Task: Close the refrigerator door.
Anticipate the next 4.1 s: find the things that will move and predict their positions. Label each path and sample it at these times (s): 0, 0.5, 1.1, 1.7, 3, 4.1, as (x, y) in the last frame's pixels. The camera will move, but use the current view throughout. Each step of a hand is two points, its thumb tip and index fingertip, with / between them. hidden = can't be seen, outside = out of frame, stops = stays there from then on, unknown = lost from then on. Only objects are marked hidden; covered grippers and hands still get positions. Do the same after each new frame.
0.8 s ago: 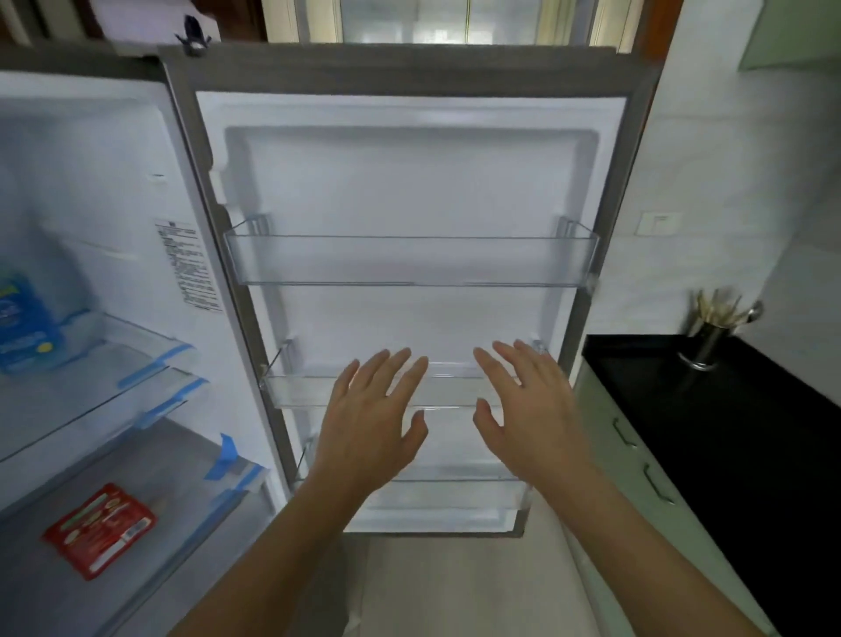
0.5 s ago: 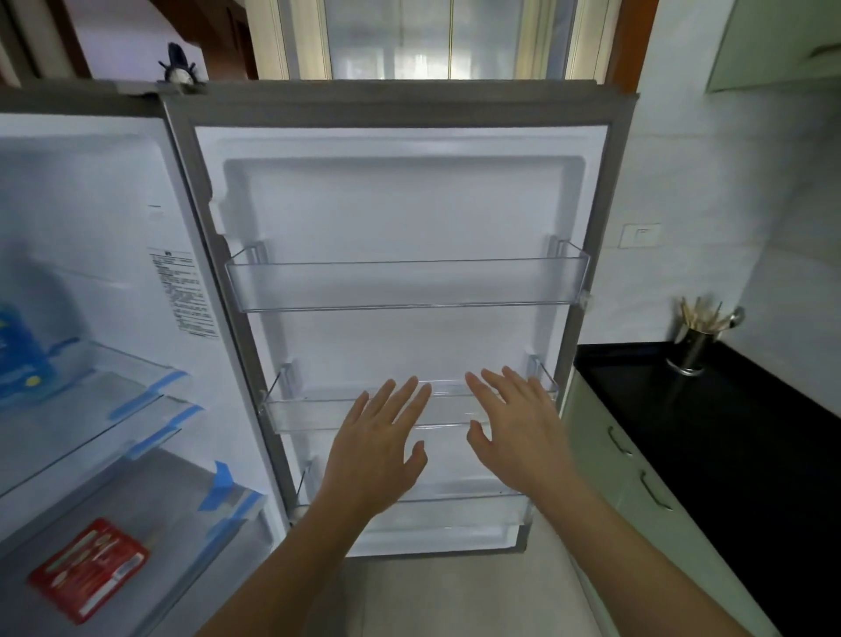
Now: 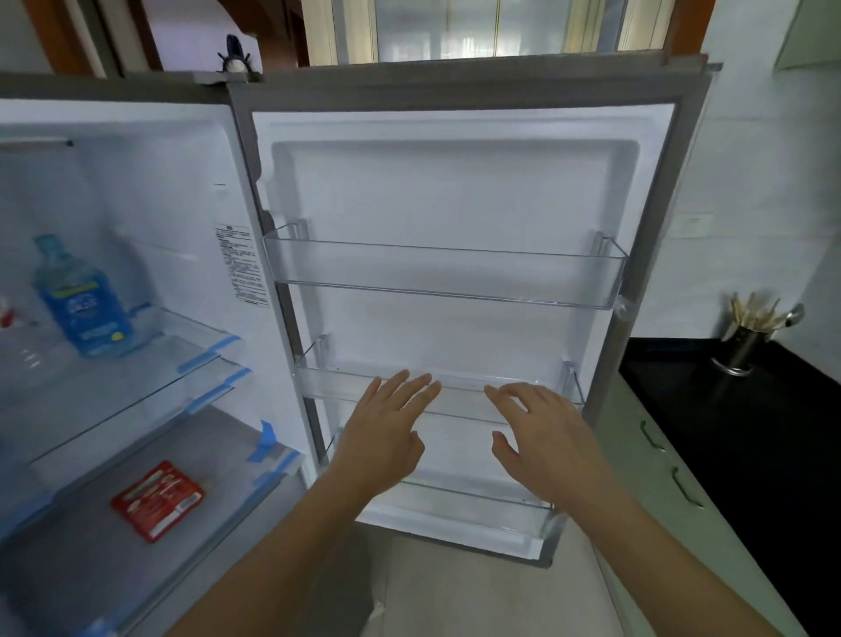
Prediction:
gray refrigerator door: (447, 328) (447, 328) (381, 415) (288, 437) (141, 375) (136, 364)
left hand: (418, 439)/(434, 388) (362, 515)/(362, 432) outside outside outside outside
right hand: (499, 442)/(495, 395) (439, 555)/(456, 482) outside outside outside outside

